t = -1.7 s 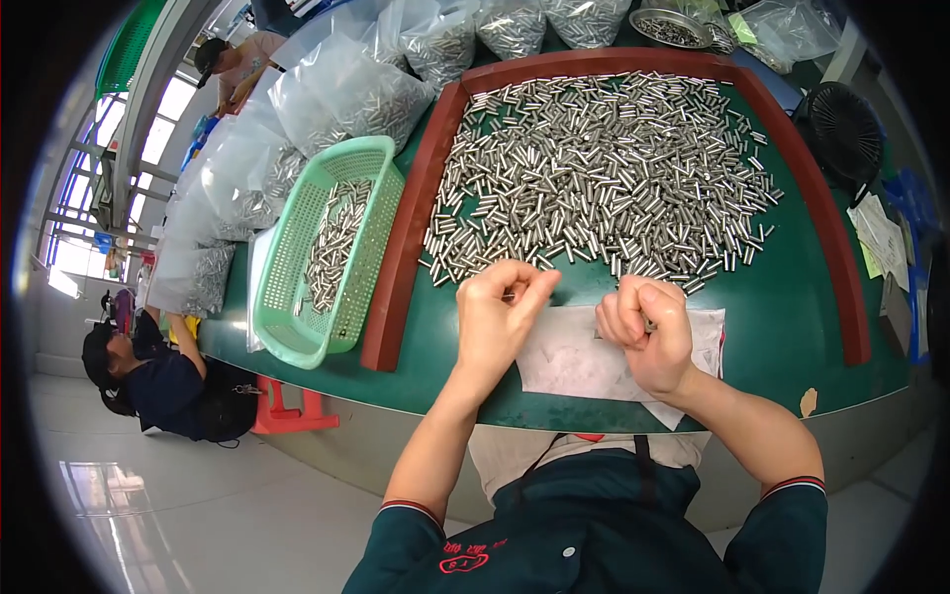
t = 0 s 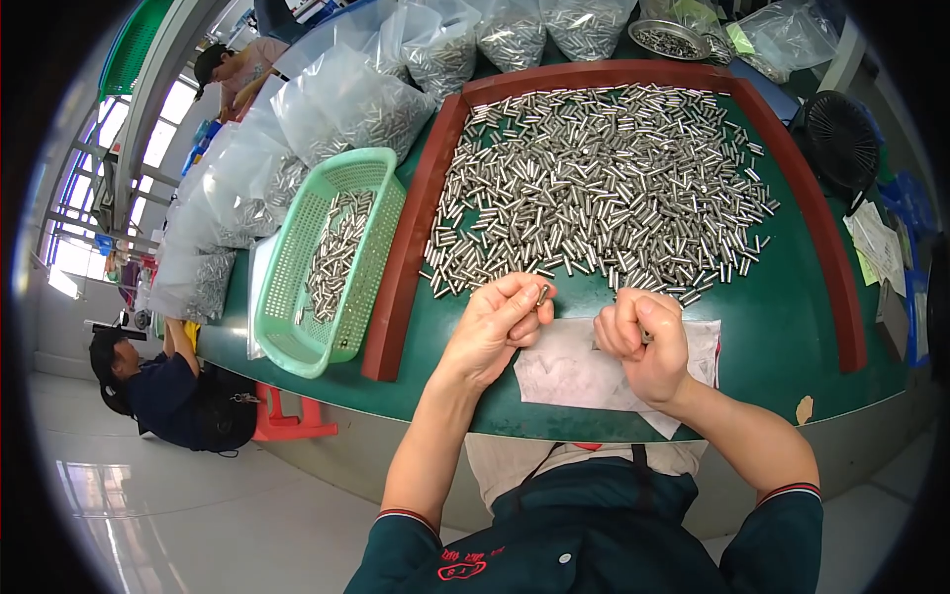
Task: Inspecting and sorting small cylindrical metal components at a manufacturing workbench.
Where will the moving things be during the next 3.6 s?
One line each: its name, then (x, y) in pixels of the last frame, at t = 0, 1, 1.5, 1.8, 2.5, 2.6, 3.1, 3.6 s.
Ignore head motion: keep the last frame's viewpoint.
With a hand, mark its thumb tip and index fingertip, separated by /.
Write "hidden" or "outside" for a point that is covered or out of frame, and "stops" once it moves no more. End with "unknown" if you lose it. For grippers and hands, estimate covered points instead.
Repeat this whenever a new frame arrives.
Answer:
small steel cylinder: (543, 294) (584, 343) (586, 343) (586, 343) (563, 313) (546, 305) hidden hidden
left hand: (531, 286)/(546, 293) (577, 348)/(566, 342) (577, 349)/(567, 344) (576, 348)/(567, 345) (557, 317)/(556, 320) (534, 294)/(546, 306) (385, 260)/(411, 262) (512, 273)/(512, 266)
right hand: (631, 305)/(635, 345) (647, 293)/(646, 342) (644, 298)/(644, 345) (634, 308)/(638, 351) (642, 298)/(645, 339) stops

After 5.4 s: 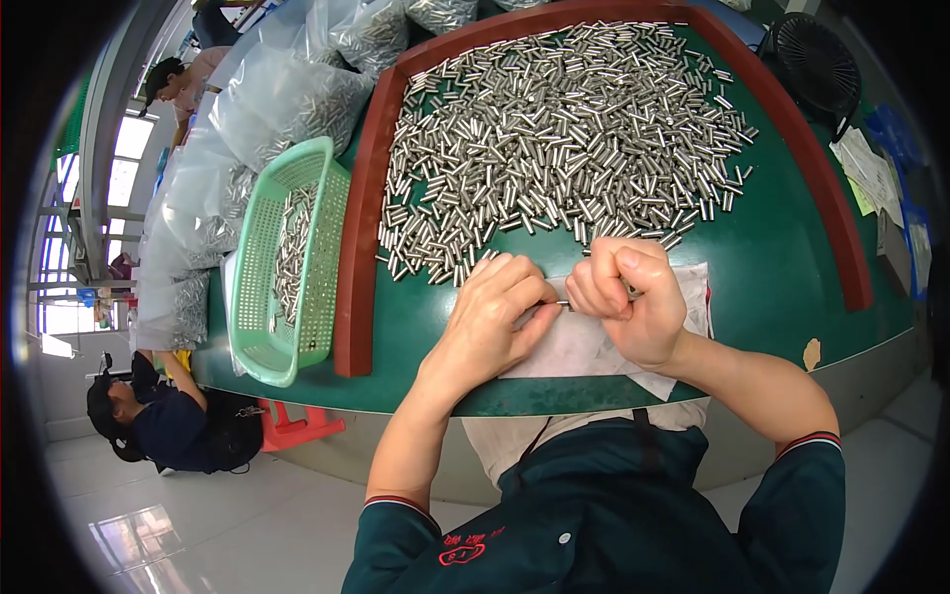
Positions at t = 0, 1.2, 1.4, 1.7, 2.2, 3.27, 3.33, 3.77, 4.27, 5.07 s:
small steel cylinder: (560, 303) (562, 302) (560, 299) (515, 276) hidden hidden hidden hidden hidden hidden
small steel cylinder: hidden hidden hidden hidden hidden (517, 247) (516, 247) (557, 303) stops
left hand: (545, 309)/(537, 306) (546, 307)/(541, 304) (550, 302)/(549, 288) (508, 264)/(527, 262) (450, 227)/(482, 252) (508, 256)/(511, 252) (509, 256)/(512, 252) (543, 313)/(539, 308) stops

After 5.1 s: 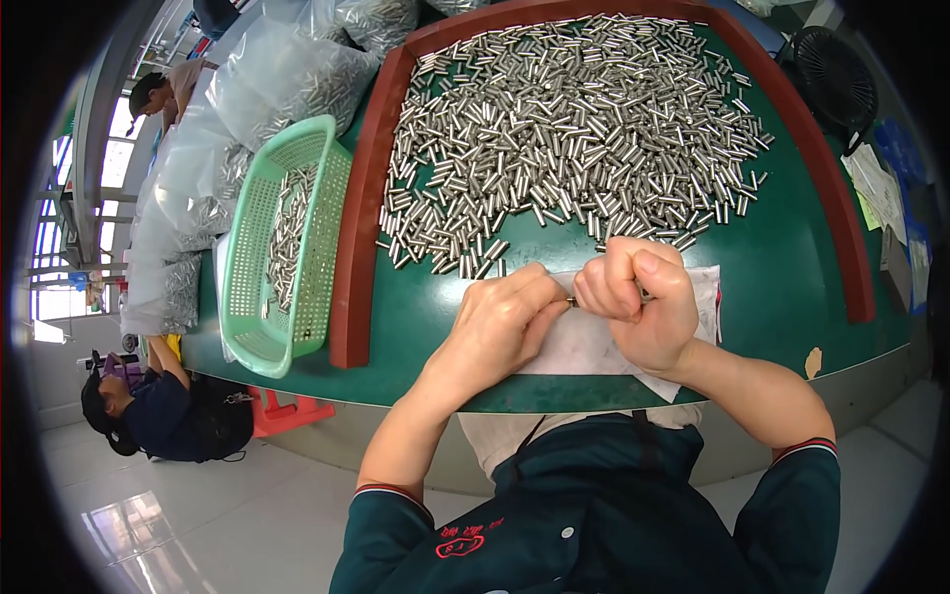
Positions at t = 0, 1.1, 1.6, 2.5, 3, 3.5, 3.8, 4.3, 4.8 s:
small handheld magnifier loupe: (646, 294) (634, 303) (633, 296) (645, 287) (632, 296) (619, 305) (629, 294) stops
small steel cylinder: (568, 301) (499, 251) hidden hidden hidden hidden hidden hidden hidden
small steel cylinder: hidden hidden hidden (553, 303) (554, 305) (555, 304) (482, 248) (476, 243) hidden
left hand: (555, 306)/(551, 304) (483, 243)/(497, 247) (498, 256)/(479, 265) (543, 310)/(535, 303) (543, 311)/(538, 303) (542, 314)/(527, 312) (467, 252)/(469, 249) (462, 243)/(486, 225) (434, 234)/(459, 258)
right hand: (632, 254)/(633, 306) (617, 269)/(623, 312) (616, 264)/(623, 305) (631, 243)/(634, 299) (616, 254)/(622, 306) (600, 266)/(612, 314) (608, 264)/(619, 306) (611, 253)/(619, 301) (611, 247)/(620, 300)

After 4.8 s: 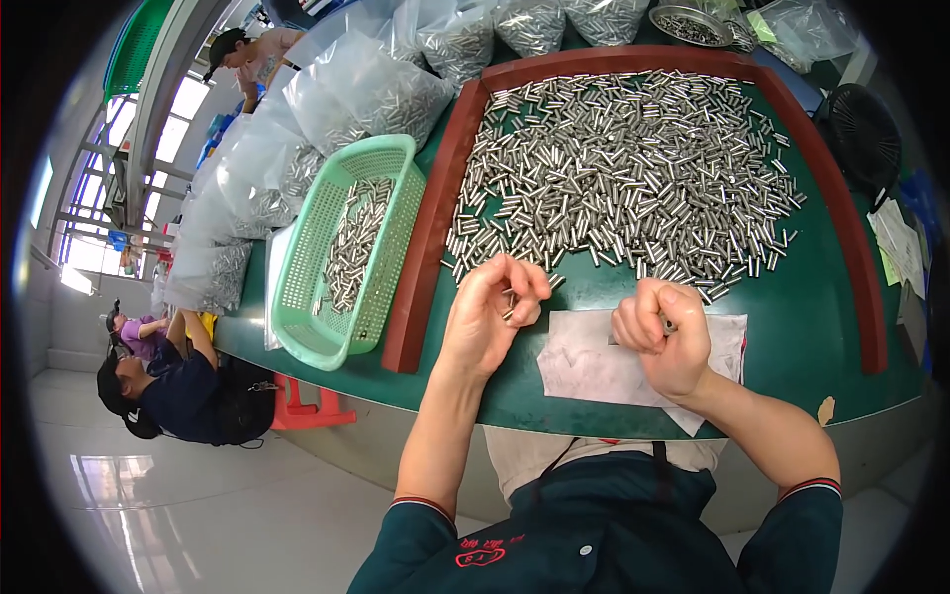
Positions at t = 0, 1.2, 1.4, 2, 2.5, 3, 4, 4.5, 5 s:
small steel cylinder: hidden (544, 279) (543, 278) (607, 330) (598, 339) (599, 341) (526, 278) hidden hidden
left hand: (502, 261)/(522, 285) (530, 272)/(550, 266) (530, 272)/(551, 267) (597, 336)/(593, 327) (589, 343)/(578, 338) (588, 343)/(579, 339) (498, 255)/(526, 264) (535, 309)/(523, 297) (523, 287)/(529, 292)

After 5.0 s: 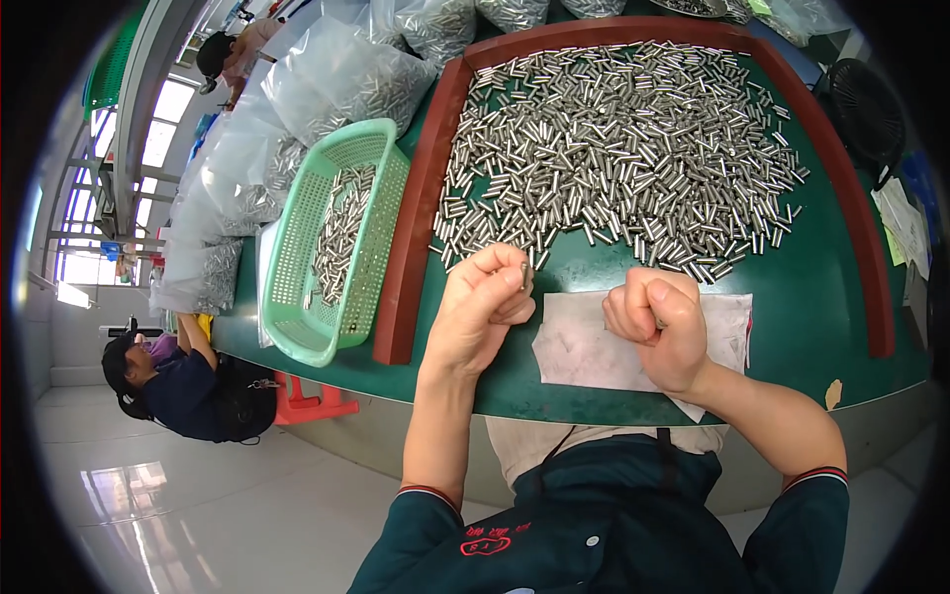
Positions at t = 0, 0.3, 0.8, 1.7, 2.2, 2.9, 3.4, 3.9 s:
small handheld magnifier loupe: (659, 322) (659, 327) (656, 329) (664, 322) (663, 313) (633, 327) (668, 305) (668, 301)
small steel cylinder: (525, 276) (553, 272) (558, 279) (585, 318) (592, 318) (582, 313) (527, 260) hidden
left hand: (514, 270)/(521, 276) (534, 271)/(547, 270) (543, 276)/(553, 273) (586, 328)/(580, 312) (581, 322)/(574, 319) (582, 319)/(575, 316) (518, 260)/(527, 261) (539, 262)/(525, 269)
right hand: (643, 289)/(651, 330) (641, 288)/(651, 331) (638, 292)/(649, 332) (647, 286)/(653, 330) (653, 273)/(655, 321) (617, 292)/(629, 332) (654, 269)/(659, 316) (655, 258)/(658, 313)

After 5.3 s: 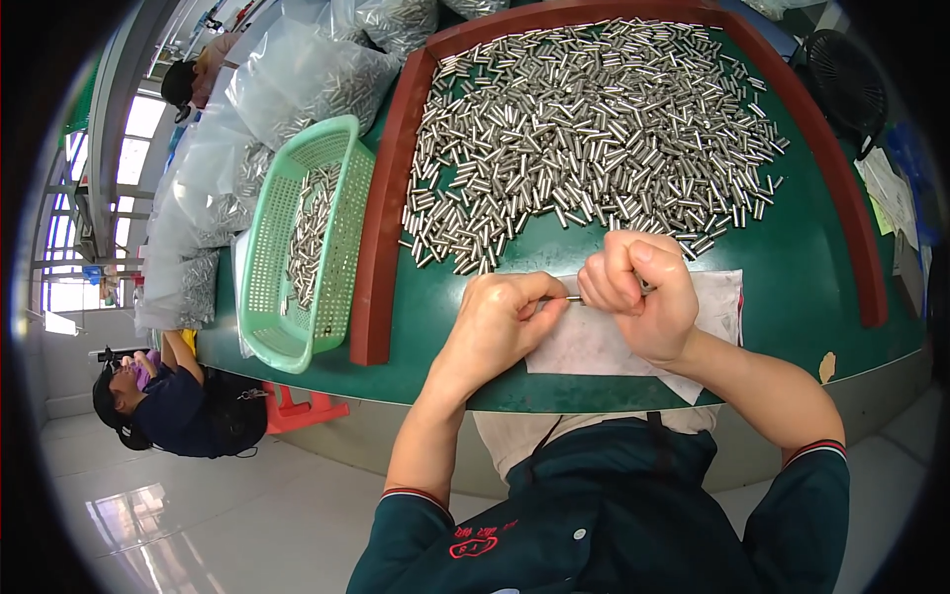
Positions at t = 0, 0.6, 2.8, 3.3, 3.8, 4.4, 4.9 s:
small handheld magnifier loupe: hidden (627, 301) hidden (645, 284) (646, 286) (645, 294) (622, 307)
left hand: (553, 304)/(555, 296) (556, 307)/(552, 304) (515, 238)/(504, 237) (556, 309)/(555, 303) stops

